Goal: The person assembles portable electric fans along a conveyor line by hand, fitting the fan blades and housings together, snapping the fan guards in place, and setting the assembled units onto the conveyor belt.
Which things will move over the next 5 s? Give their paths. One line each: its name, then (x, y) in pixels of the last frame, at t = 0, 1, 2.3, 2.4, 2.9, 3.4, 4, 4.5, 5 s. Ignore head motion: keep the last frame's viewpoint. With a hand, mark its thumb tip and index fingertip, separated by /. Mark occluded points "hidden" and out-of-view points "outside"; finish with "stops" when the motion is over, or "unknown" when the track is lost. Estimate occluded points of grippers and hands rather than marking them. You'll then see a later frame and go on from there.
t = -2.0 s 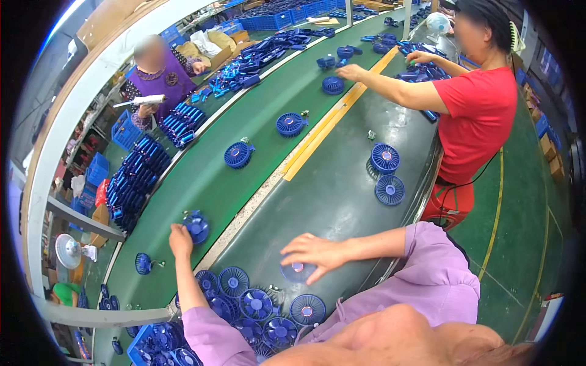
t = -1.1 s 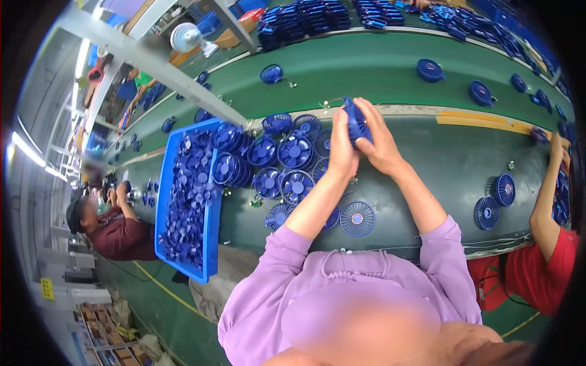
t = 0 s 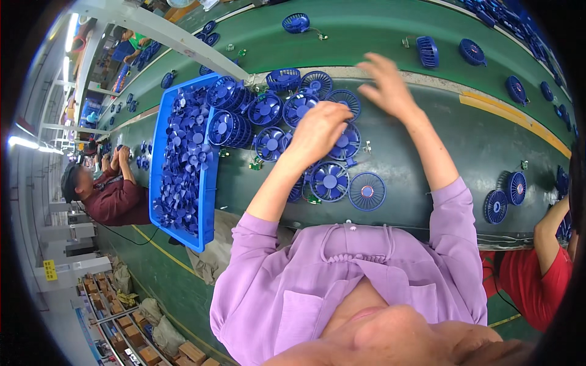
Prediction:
blue fan housing with blades: (342, 141) (335, 95) (343, 92) (347, 93) (355, 94) (360, 95) (400, 53) (448, 47) (448, 47)
round blue fan guard: (343, 104) (363, 86) (356, 94) (359, 94) (367, 95) (370, 97) (406, 52) (449, 45) (449, 45)
blue fan housing with blades: (296, 23) (296, 23) (296, 23) (296, 23) (296, 23) (296, 23) (296, 23) (296, 23) (393, 41)
round blue fan guard: (367, 191) (367, 191) (367, 191) (367, 191) (367, 191) (367, 191) (367, 191) (367, 191) (361, 165)
left hand: (341, 125)/(345, 116) (327, 88)/(334, 83) (319, 85)/(335, 78) (323, 86)/(333, 74) (349, 95)/(339, 73) (339, 84)/(341, 70) (385, 50)/(379, 42) (381, 31)/(375, 25) (383, 40)/(375, 39)
right hand: (366, 88)/(362, 64) (355, 98)/(370, 84) (339, 116)/(350, 71) (343, 110)/(351, 71) (362, 84)/(347, 74) (359, 89)/(357, 68) (396, 51)/(405, 39) (377, 198)/(363, 159) (367, 191)/(358, 158)

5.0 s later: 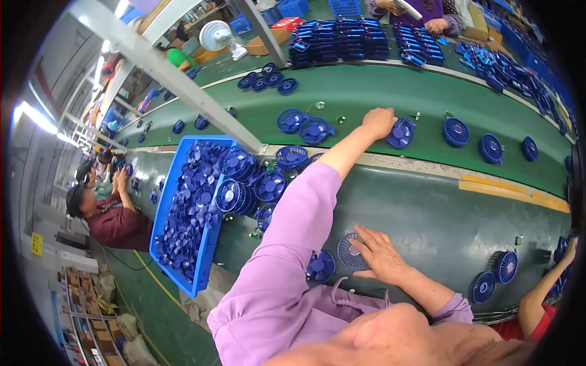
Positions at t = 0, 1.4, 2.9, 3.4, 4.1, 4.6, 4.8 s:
blue fan housing with blades: (399, 133) (387, 209) (466, 144) stops
round blue fan guard: (353, 250) (376, 181) (468, 141) stops
blue fan housing with blades: (315, 131) (315, 131) (385, 201) (363, 211) stops
left hand: (394, 120)/(387, 118) (347, 159)/(358, 150) (372, 187)/(375, 178) (342, 250)/(345, 238) (289, 221)/(289, 214) (318, 207)/(318, 198) (317, 207)/(317, 201)
right hand: (357, 272)/(352, 243) (366, 201)/(381, 154) (420, 150)/(422, 140) (422, 145)/(424, 137) (422, 141)/(428, 136) (435, 146)/(443, 143) (413, 106)/(418, 97)

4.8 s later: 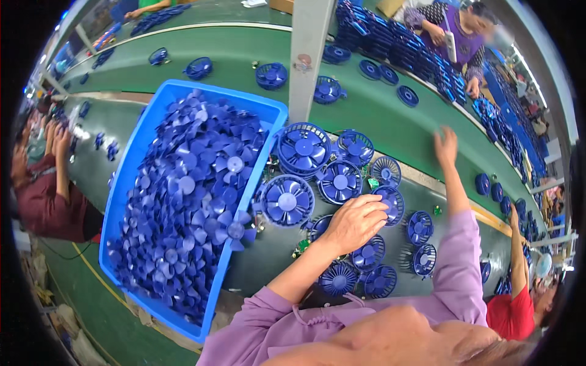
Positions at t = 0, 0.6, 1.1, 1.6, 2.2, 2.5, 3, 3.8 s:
round blue fan guard: hidden hidden hidden hidden (422, 95) (422, 95) (421, 106) (468, 167)
round blue fan guard: hidden hidden hidden hidden (451, 182) (447, 196) stops
round blue fan guard: (335, 54) (335, 54) (320, 38) (360, 79) (423, 191) (413, 199) stops
round blue fan guard: hidden hidden hidden hidden (420, 108) (420, 108) (418, 118) (456, 179)
round blue fan guard: (407, 96) (407, 96) (407, 96) (407, 96) (407, 96) (407, 96) (441, 128) (426, 214)
left hand: (381, 223)/(381, 217) (379, 229)/(379, 217) (378, 229)/(382, 215) (363, 223)/(366, 216) (354, 200)/(356, 197) (347, 205)/(349, 203) (350, 206)/(352, 202) (384, 164)/(384, 157)
right hand: (435, 133)/(440, 127) (298, 52)/(300, 41) (340, 58)/(347, 56) (356, 99)/(367, 93) (420, 200)/(428, 194) (423, 138)/(424, 128) (413, 113)/(420, 105) (464, 168)/(467, 165)

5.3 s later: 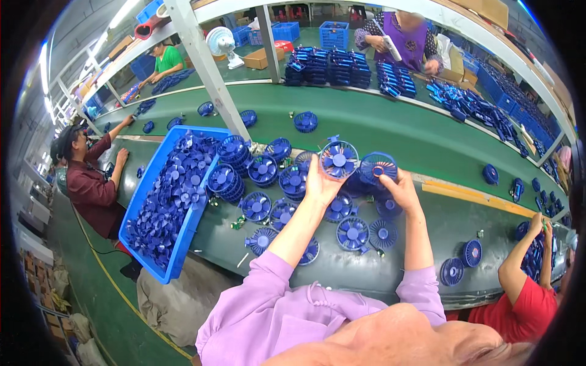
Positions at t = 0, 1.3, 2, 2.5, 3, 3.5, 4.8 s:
blue fan housing with blades: (339, 207) (339, 207) (339, 207) (339, 207) (339, 207) (339, 207) (339, 186)
blue fan housing with blades: (339, 159) (318, 206) (389, 152) (433, 163) stops
blue fan housing with blades: (305, 121) (305, 121) (305, 121) (357, 128) (381, 157) (365, 176) (446, 160)
round blue fan guard: (377, 169) (326, 210) (393, 151) (435, 161) stops
round blue fan guard: (374, 167) (374, 167) (374, 167) (364, 179) (383, 161) (365, 177) (454, 157)
round blue fan guard: (355, 184) (355, 184) (355, 184) (355, 184) (355, 184) hidden (374, 180)
left hand: (314, 152)/(333, 144) (305, 192)/(314, 181) (352, 158)/(345, 148) (337, 130)/(327, 124) (358, 145)/(361, 145) (330, 158)/(341, 157) (323, 170)/(324, 167)
right hand: (377, 177)/(375, 168) (320, 223)/(331, 182) (387, 145)/(393, 143) (359, 195)/(361, 176) (378, 165)/(384, 153) (342, 187)/(357, 157) (371, 183)/(369, 179)

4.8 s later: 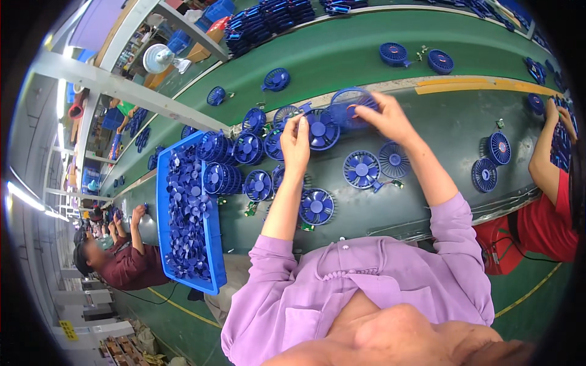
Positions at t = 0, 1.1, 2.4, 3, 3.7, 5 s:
blue fan housing with blades: (320, 130) (332, 111) (428, 39) stops
blue fan housing with blades: (277, 80) (277, 80) (348, 78) (359, 109) (355, 70) (410, 40)
blue fan housing with blades: (216, 95) (216, 95) (216, 95) (216, 95) (216, 95) (333, 77)
round blue fan guard: (353, 108) (337, 111) (429, 36) stops
round blue fan guard: hidden hidden (371, 77) (357, 106) (359, 69) (411, 36)
round blue fan guard: (391, 124) (391, 124) (391, 124) (391, 124) (391, 124) (373, 87)
left hand: (301, 120)/(302, 117) (338, 116)/(320, 99) (321, 73)/(318, 75) (307, 93)/(326, 88) (330, 86)/(329, 85) (323, 68)/(330, 77)
right hand: (354, 111)/(352, 107) (342, 105)/(324, 101) (355, 85)/(358, 82) (325, 134)/(329, 89) (353, 81)/(357, 63) (371, 83)/(369, 72)

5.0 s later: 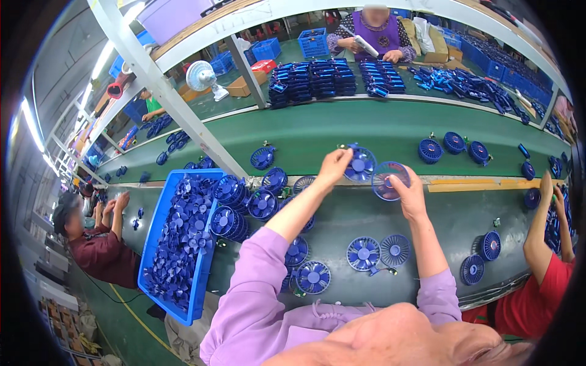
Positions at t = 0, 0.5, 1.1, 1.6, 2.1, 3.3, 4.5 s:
blue fan housing with blades: (363, 253) (363, 253) (363, 253) (363, 253) (363, 253) (363, 253) (366, 238)
blue fan housing with blades: (359, 165) (360, 197) (355, 183) (400, 155) (421, 150) stops
blue fan housing with blades: (263, 157) (263, 157) (263, 157) (263, 157) (292, 158) (339, 225) (415, 149)
round blue fan guard: (390, 180) (366, 193) (361, 181) (403, 152) (423, 147) stops
round blue fan guard: (396, 250) (396, 250) (396, 250) (396, 250) (393, 249) (343, 215) (417, 144)
left hand: (348, 149)/(352, 158) (343, 175)/(364, 173) (352, 181)/(354, 170) (309, 150)/(304, 141) (285, 149)/(280, 146) (318, 200)/(332, 193) (366, 255)/(376, 231)
right hand: (389, 177)/(389, 164) (358, 206)/(361, 174) (360, 194)/(363, 166) (395, 157)/(410, 139) (393, 251)/(398, 234) (329, 237)/(331, 200) (394, 202)/(400, 186)

